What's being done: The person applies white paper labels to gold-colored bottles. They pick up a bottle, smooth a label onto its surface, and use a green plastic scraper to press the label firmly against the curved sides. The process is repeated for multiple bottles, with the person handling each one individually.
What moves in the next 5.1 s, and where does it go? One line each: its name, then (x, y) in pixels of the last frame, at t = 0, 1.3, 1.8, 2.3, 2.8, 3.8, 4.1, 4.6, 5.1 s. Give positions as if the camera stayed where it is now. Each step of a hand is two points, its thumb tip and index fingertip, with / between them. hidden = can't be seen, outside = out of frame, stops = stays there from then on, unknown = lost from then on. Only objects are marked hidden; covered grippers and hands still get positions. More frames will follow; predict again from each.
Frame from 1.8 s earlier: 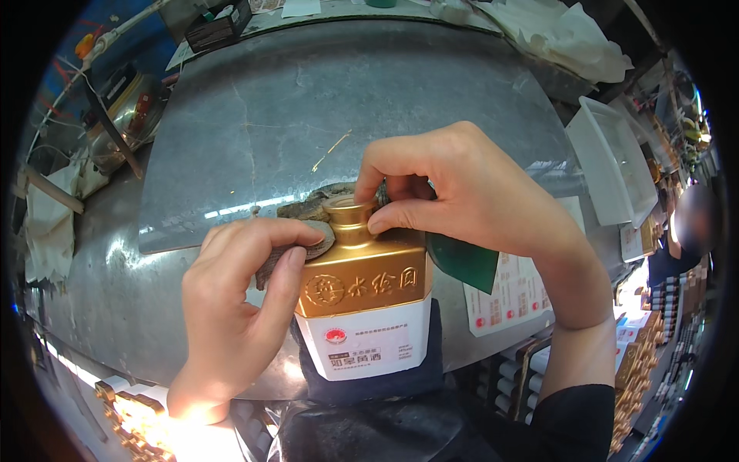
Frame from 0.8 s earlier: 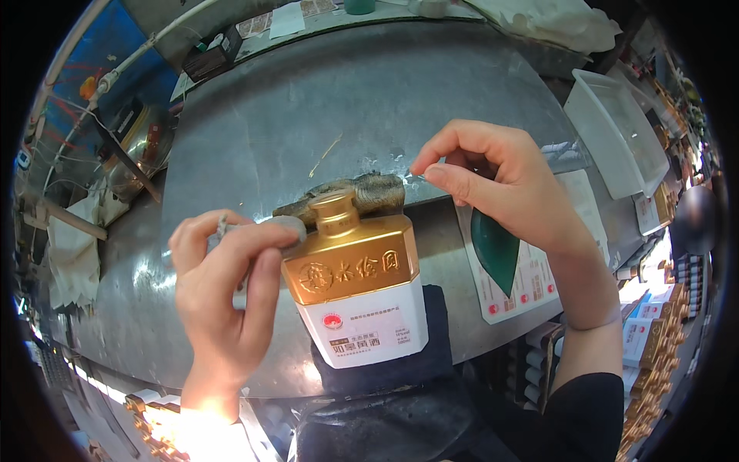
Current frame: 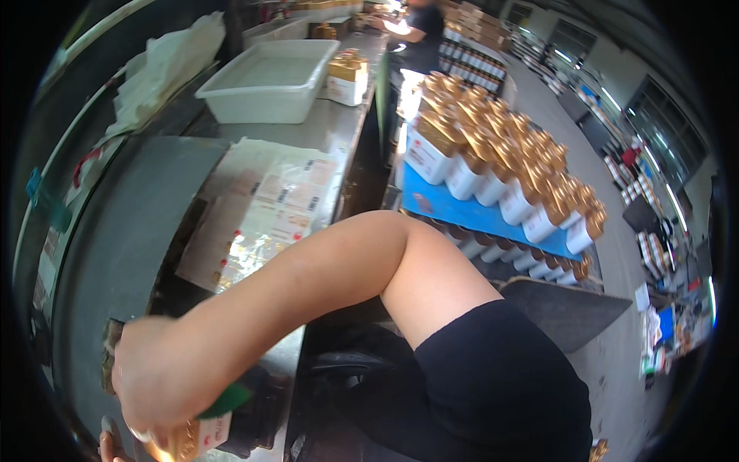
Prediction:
gold and white bottle: hidden hidden outside outside (164, 386) (181, 432) (185, 439) (182, 419) (165, 380)
green plastic scraper: (225, 401) hidden hidden (252, 431) (214, 348) (299, 193) (286, 166) (282, 149) (223, 330)
back label with barcode: hidden hidden hidden hidden hidden (253, 187) (259, 171) (266, 147) (184, 331)
left hand: (107, 436)/(99, 412) outside outside outside (153, 420)/(140, 398) (143, 454)/(144, 447) (140, 453)/(139, 448) outside/(131, 460) (221, 418)/(156, 418)
right hand: (164, 432)/(158, 410) (205, 95)/(200, 99) (156, 184)/(149, 195) (250, 447)/(206, 439) (155, 380)/(165, 360) (268, 173)/(259, 171) (262, 159)/(269, 147) (259, 132)/(264, 128) (169, 308)/(171, 306)

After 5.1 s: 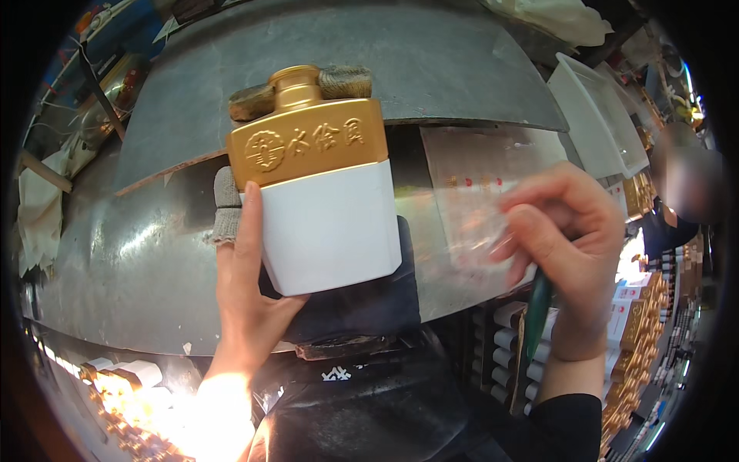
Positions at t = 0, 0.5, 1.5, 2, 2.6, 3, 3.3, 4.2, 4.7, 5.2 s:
green plastic scraper: (537, 310) (411, 274) (416, 308) (411, 306) (423, 293) (423, 294) (419, 288) (460, 235) (309, 207) (398, 172)
back label with barcode: (476, 231) (330, 232) (330, 229) (327, 234) (326, 230) (327, 231) (331, 233) (326, 233) (310, 238) (318, 234)
left hand: (310, 283)/(252, 203) (301, 266)/(292, 212) (294, 259)/(275, 185) (272, 196)/(228, 138) (307, 267)/(234, 164) (302, 267)/(235, 165) (296, 242)/(239, 161) (325, 282)/(238, 165) (326, 280)/(238, 164) (222, 254)/(227, 185)
right hand: (507, 202)/(499, 198) (393, 199)/(394, 176) (383, 260)/(371, 181) (381, 259)/(367, 184) (380, 235)/(403, 129) (375, 239)/(402, 130) (373, 225)/(403, 127) (424, 147)/(415, 113) (325, 187)/(292, 129) (423, 212)/(401, 200)

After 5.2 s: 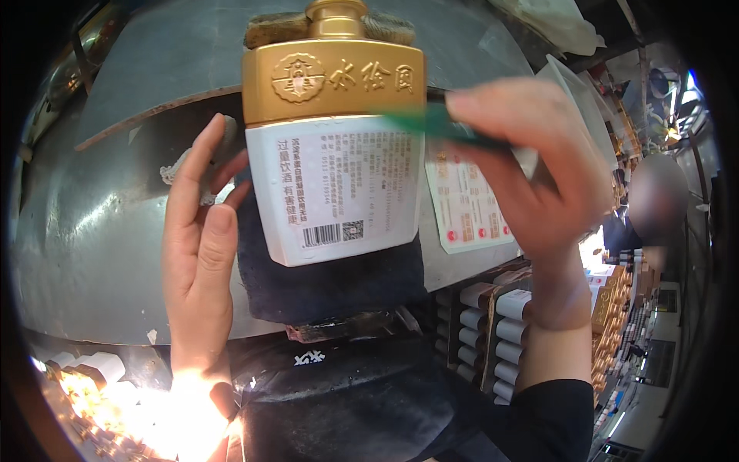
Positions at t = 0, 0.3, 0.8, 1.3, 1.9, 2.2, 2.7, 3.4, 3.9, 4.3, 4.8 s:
gold and white bottle: (335, 136) (335, 136) (335, 136) (335, 136) (335, 136) (316, 139) (340, 143) (317, 156) (270, 166) (267, 170) (263, 166)
green plastic scraper: (445, 127) (425, 213) (265, 293) (307, 296) (242, 333) (401, 243) (438, 287) (521, 231) (503, 248) (497, 257) (497, 251)
back label with barcode: (342, 187) (342, 187) (342, 187) (342, 187) (342, 187) (326, 190) hidden hidden hidden hidden hidden
left hand: (224, 204)/(221, 128) (206, 213)/(211, 152) (199, 215)/(210, 159) (201, 208)/(214, 157) (160, 219)/(180, 169) (320, 257)/(209, 131) (311, 249)/(353, 157) (268, 258)/(172, 137) (166, 186)/(147, 142) (166, 191)/(150, 159) (154, 212)/(151, 183)
right hand: (460, 172)/(451, 155) (461, 221)/(448, 215) (346, 233)/(316, 217) (358, 302)/(344, 293) (289, 340)/(284, 316) (438, 234)/(411, 184) (386, 220)/(397, 132) (518, 190)/(510, 176) (503, 205)/(500, 185) (491, 214)/(488, 192) (495, 202)/(493, 177)

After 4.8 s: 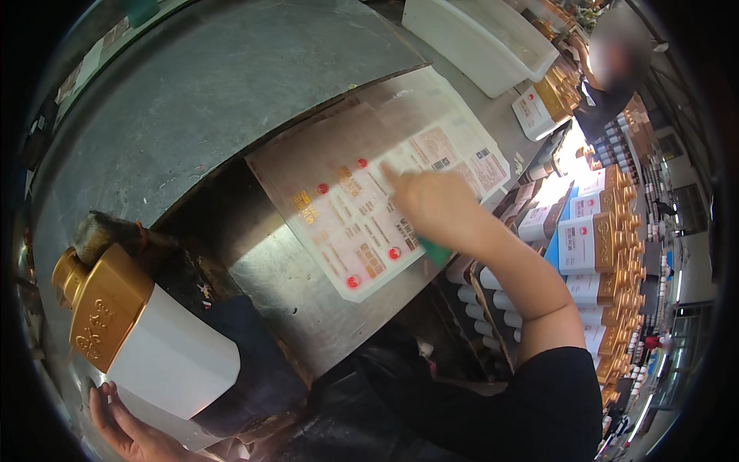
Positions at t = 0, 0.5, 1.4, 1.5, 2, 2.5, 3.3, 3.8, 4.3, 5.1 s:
green plastic scraper: (435, 251) (438, 251) (427, 176) (426, 177) (390, 333) outside (258, 379) (268, 387) (266, 383) (279, 383)
front label with red logo: (369, 182) (370, 171) (369, 160) (367, 160) (294, 394) (252, 449) (167, 360) (168, 357) (169, 364) (174, 360)
left hand: (115, 407)/(105, 387) (106, 398)/(90, 378) (113, 407)/(100, 387) (116, 410)/(102, 391) (271, 456)/(208, 362) (240, 458)/(232, 455) (171, 373)/(92, 328) (146, 374)/(82, 324) (137, 386)/(81, 318) (148, 390)/(91, 322)
right hand: (407, 196)/(392, 166) (412, 193)/(391, 161) (387, 151)/(388, 143) (385, 151)/(386, 144) (341, 348)/(323, 344) outside/(213, 428) (174, 320)/(183, 291) (197, 353)/(172, 242) (185, 342)/(165, 243) (195, 346)/(174, 251)

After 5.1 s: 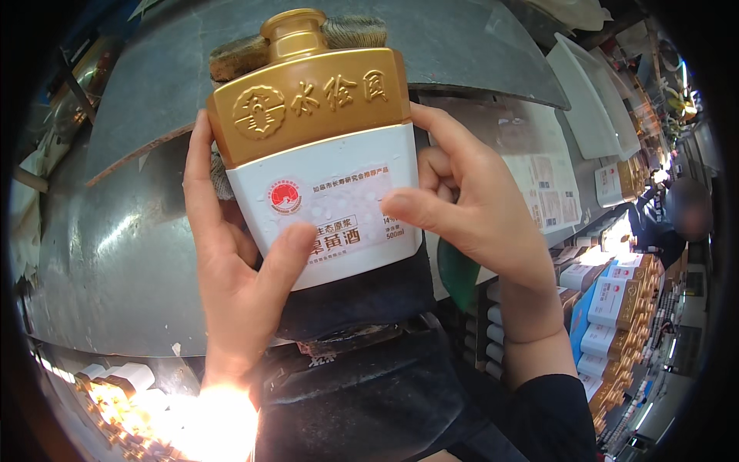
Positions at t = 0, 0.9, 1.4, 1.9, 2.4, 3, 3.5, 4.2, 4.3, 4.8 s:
gold and white bottle: (321, 156) (318, 158) (338, 146) (340, 145) (342, 143) (342, 142) (322, 153) stops
green plastic scraper: (458, 273) (449, 272) (445, 276) (426, 279) (425, 276) (426, 274) (491, 224) (304, 197) (335, 191) (453, 162)
front label with red logo: (335, 213) (333, 218) (333, 196) (331, 195) (338, 196) (337, 196) (334, 212) stops
left hand: (310, 221)/(218, 121) (301, 208)/(212, 117) (304, 229)/(358, 188) (300, 223)/(369, 190) (308, 220)/(372, 192) (303, 222)/(369, 191) (265, 243)/(210, 143) (228, 245)/(218, 177) (214, 245)/(208, 182) (212, 243)/(206, 186)
right hand: (384, 204)/(396, 115) (371, 176)/(385, 121) (454, 263)/(463, 232) (430, 270)/(443, 248) (428, 265)/(442, 246) (427, 263)/(441, 247) (494, 232)/(495, 177) (374, 277)/(338, 270) (386, 249)/(351, 245) (425, 252)/(412, 241)

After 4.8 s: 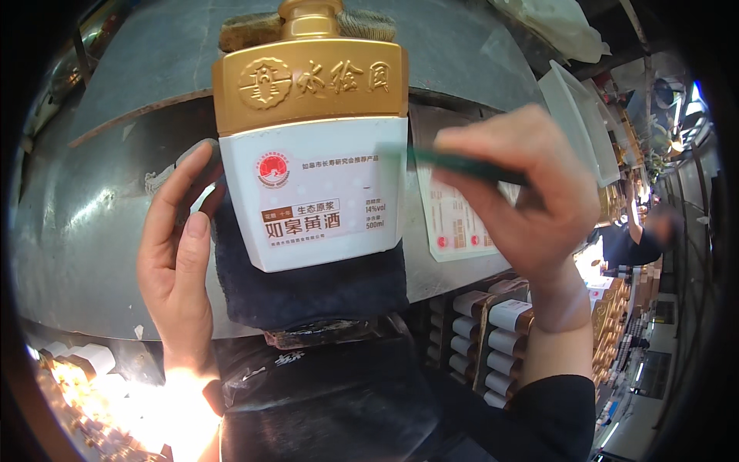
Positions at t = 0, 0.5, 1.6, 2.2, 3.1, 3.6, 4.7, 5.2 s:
gold and white bottle: (314, 139) (314, 139) (235, 176) (232, 194) (322, 115) (322, 115) (318, 119) (321, 112)
green plastic scraper: (450, 163) hidden (481, 221) (491, 169) (579, 280) (440, 151) (427, 127) (454, 91)
front label with red logo: (320, 199) (320, 199) (219, 236) (205, 263) (351, 229) (351, 229) (330, 246) (331, 244)
small clear decal strip: hidden hidden (466, 157) (471, 161) (509, 188) (334, 53) (324, 63) (323, 64)
left hand: (196, 214)/(199, 157) (145, 217)/(152, 168) (132, 169)/(133, 144) (122, 183)/(124, 157) (468, 170)/(440, 179) (290, 77)/(275, 73) (312, 64)/(295, 42) (302, 66)/(297, 42)
right hand: (413, 247)/(404, 233) (275, 317)/(291, 302) (484, 187)/(472, 162) (483, 136)/(472, 124) (534, 183)/(512, 185) (373, 55)/(382, 60) (361, 52)/(374, 62) (365, 44)/(356, 30)

